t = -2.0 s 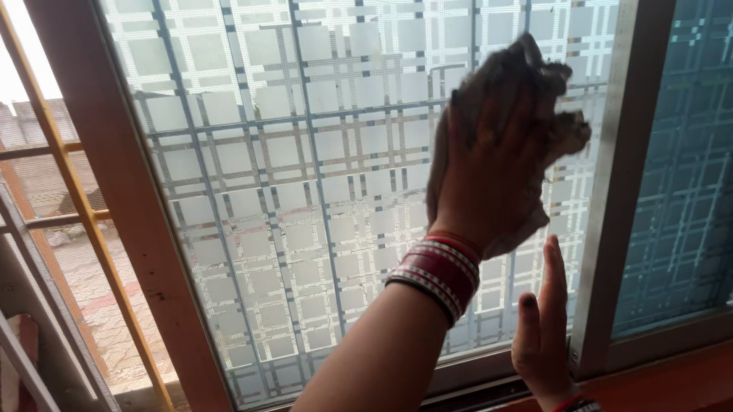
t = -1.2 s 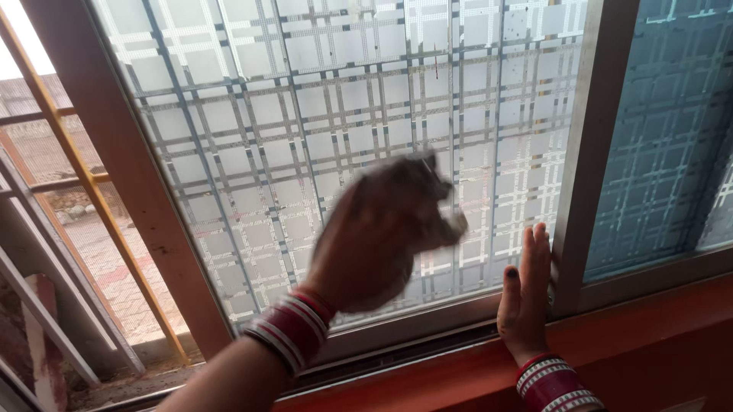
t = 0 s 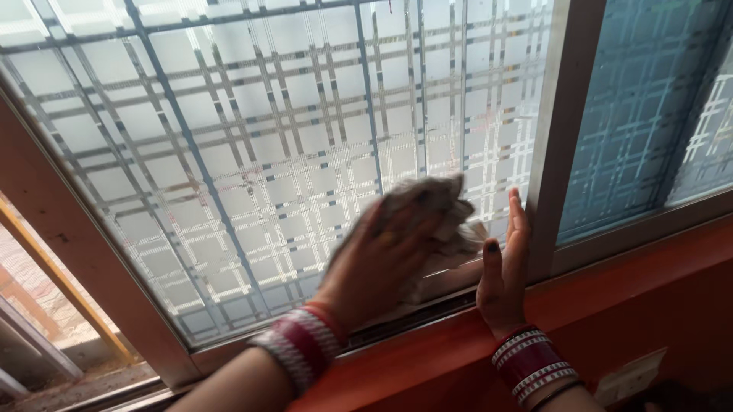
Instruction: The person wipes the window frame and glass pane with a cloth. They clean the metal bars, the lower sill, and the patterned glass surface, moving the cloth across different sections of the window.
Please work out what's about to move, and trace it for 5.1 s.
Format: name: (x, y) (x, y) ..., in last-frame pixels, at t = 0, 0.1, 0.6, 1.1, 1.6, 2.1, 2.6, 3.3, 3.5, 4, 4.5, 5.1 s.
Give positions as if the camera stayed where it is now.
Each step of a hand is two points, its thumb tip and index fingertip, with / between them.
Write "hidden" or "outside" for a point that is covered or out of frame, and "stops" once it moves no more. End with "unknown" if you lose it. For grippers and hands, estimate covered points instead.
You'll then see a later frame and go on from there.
crumpled grey cloth: (418, 227) (394, 226) (484, 181) (406, 257) (359, 213) (466, 194) (318, 225) (142, 94) (111, 67) outside outside outside
left hand: (426, 272)/(446, 228) (407, 257)/(429, 215) (488, 233)/(500, 185) (404, 290)/(423, 254) (378, 243)/(390, 209) (474, 238)/(492, 194) (331, 261)/(340, 221) (204, 138)/(163, 49) (181, 137)/(133, 25) outside outside outside
right hand: (494, 243)/(514, 196) (497, 243)/(515, 194) (491, 237)/(521, 190) (491, 241)/(520, 190) (487, 242)/(510, 192) (486, 237)/(513, 194) (488, 243)/(515, 192) (263, 229)/(304, 87) (99, 266)/outside (120, 36)/outside outside unknown

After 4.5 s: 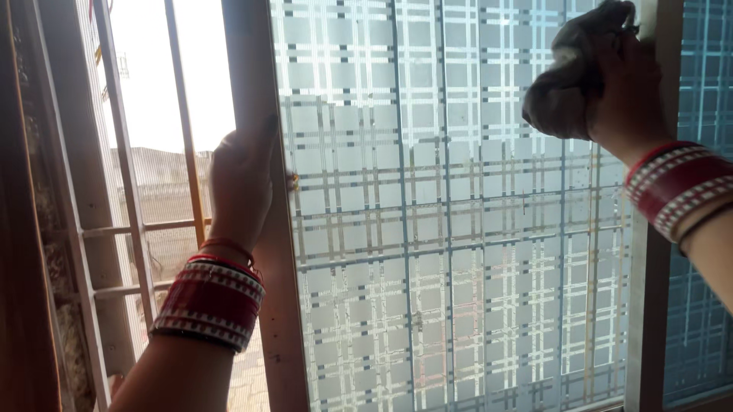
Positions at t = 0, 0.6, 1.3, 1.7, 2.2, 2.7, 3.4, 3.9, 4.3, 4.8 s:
crumpled grey cloth: (584, 71) (288, 59) (548, 21) (587, 122) (581, 217) (409, 184) (338, 360) (471, 264) (575, 285) (389, 228)
left hand: (273, 128)/(274, 134) (257, 127)/(272, 148) (254, 114)/(262, 153) (249, 134)/(258, 106) (256, 161)/(278, 175) (239, 198)/(269, 214) (234, 214)/(262, 223) (239, 214)/(267, 223) (241, 216)/(268, 225) (243, 261)/(275, 257)
right hand: (593, 82)/(595, 48) (261, 84)/(248, 22) (517, 25)/outside (559, 129)/(595, 70) (566, 228)/(590, 175) (373, 215)/(390, 152) outside/(301, 369) (428, 296)/(441, 230) (550, 297)/(574, 241) (362, 261)/(361, 207)

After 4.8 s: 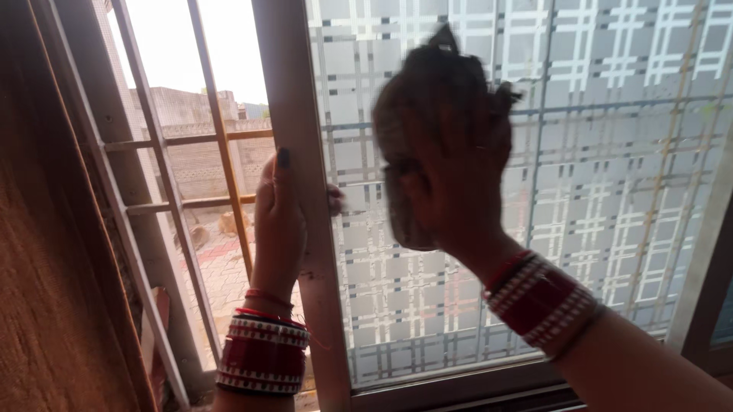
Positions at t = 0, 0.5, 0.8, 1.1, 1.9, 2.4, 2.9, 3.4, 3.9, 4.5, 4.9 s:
crumpled grey cloth: (438, 128) (328, 306) (358, 344) (497, 346) (373, 373) (553, 339) (383, 370) (511, 351) (433, 356) (467, 266) (609, 290)
left hand: (279, 159)/(311, 159) (279, 309)/(295, 287) (287, 330)/(304, 309) (284, 320)/(329, 319) (281, 323)/(326, 326) (282, 324)/(325, 323) (284, 327)/(326, 325) stops
right hand: (404, 165)/(407, 103) (322, 374)/(300, 332) (381, 387)/(350, 378) (515, 382)/(481, 374) (391, 409)/outside (575, 373)/(534, 373) (381, 411)/outside (539, 382)/(501, 382) (445, 395)/(411, 389) (439, 308)/(438, 265) (575, 296)/(604, 254)

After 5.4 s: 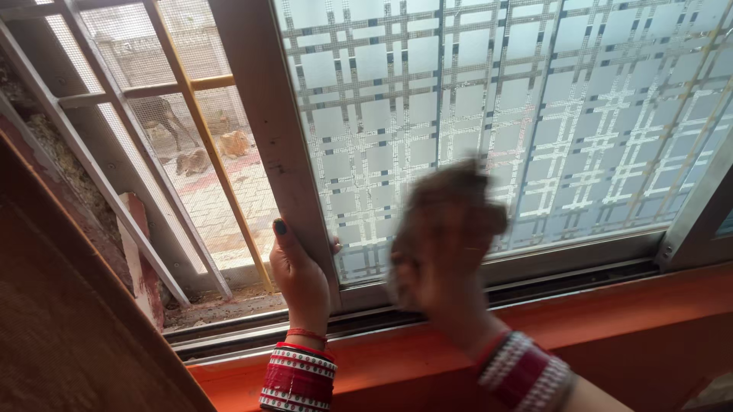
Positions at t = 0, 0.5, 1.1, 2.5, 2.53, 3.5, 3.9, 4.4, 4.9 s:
crumpled grey cloth: (444, 229) (479, 234) (534, 168) outside outside (231, 8) outside (347, 123) outside
left hand: (276, 232)/(321, 232) (269, 231)/(315, 228) (308, 236)/(277, 211) outside outside outside outside (392, 183)/(394, 101) outside
right hand: (398, 256)/(418, 201) (450, 266)/(441, 229) (498, 194)/(508, 150) (406, 83)/outside (407, 83)/outside (408, 83)/outside (401, 82)/outside (408, 79)/outside (408, 79)/outside

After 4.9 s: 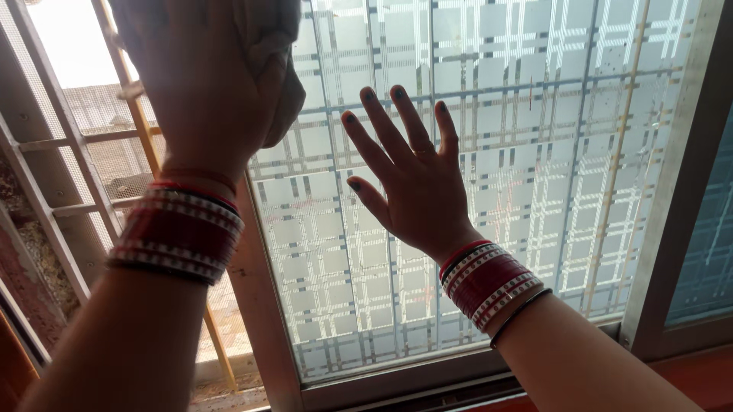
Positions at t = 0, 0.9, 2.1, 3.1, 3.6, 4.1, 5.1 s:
crumpled grey cloth: (235, 57) (306, 201) (385, 174) (496, 200) (494, 279) (492, 194) (502, 277)
left hand: (280, 33)/outside (353, 251)/(347, 192) (426, 226)/(429, 165) (519, 253)/(536, 208) (506, 324)/(528, 283) (515, 240)/(535, 209) (503, 330)/(520, 297)
right hand: (348, 180)/(347, 118) (368, 210)/(372, 156) (488, 283)/(516, 237) (521, 276)/(557, 239) (550, 270)/(596, 235) (577, 277)/(599, 238) (596, 318)/(589, 307)

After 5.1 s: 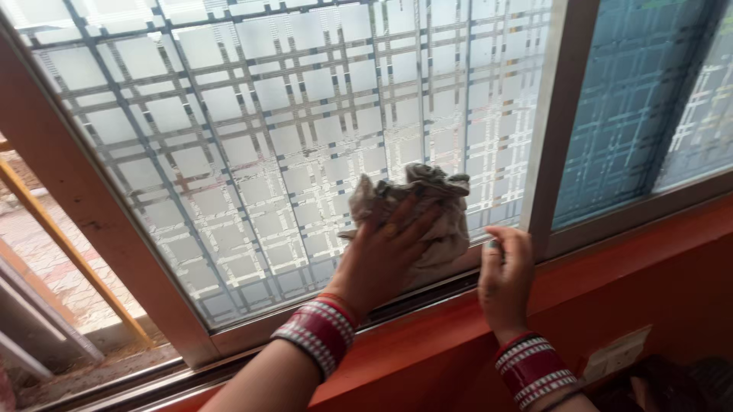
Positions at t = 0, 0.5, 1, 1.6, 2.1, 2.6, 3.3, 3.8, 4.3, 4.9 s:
crumpled grey cloth: (415, 217) (470, 207) (465, 230) (403, 254) (488, 224) (443, 263) (480, 264) (430, 293) (373, 300) (421, 296)
left hand: (417, 266)/(431, 234) (467, 245)/(482, 221) (459, 272)/(471, 253) (401, 303)/(422, 274) (496, 266)/(513, 236) (455, 309)/(467, 284) (501, 290)/(502, 255) (443, 330)/(437, 309) (400, 296)/(392, 272) (434, 342)/(438, 299)
right hand: (495, 244)/(490, 234) (542, 237)/(557, 214) (524, 231)/(568, 214) (526, 233)/(565, 216) (525, 234)/(560, 214) (533, 233)/(566, 213) (529, 236)/(559, 212) (539, 234)/(562, 212) stops

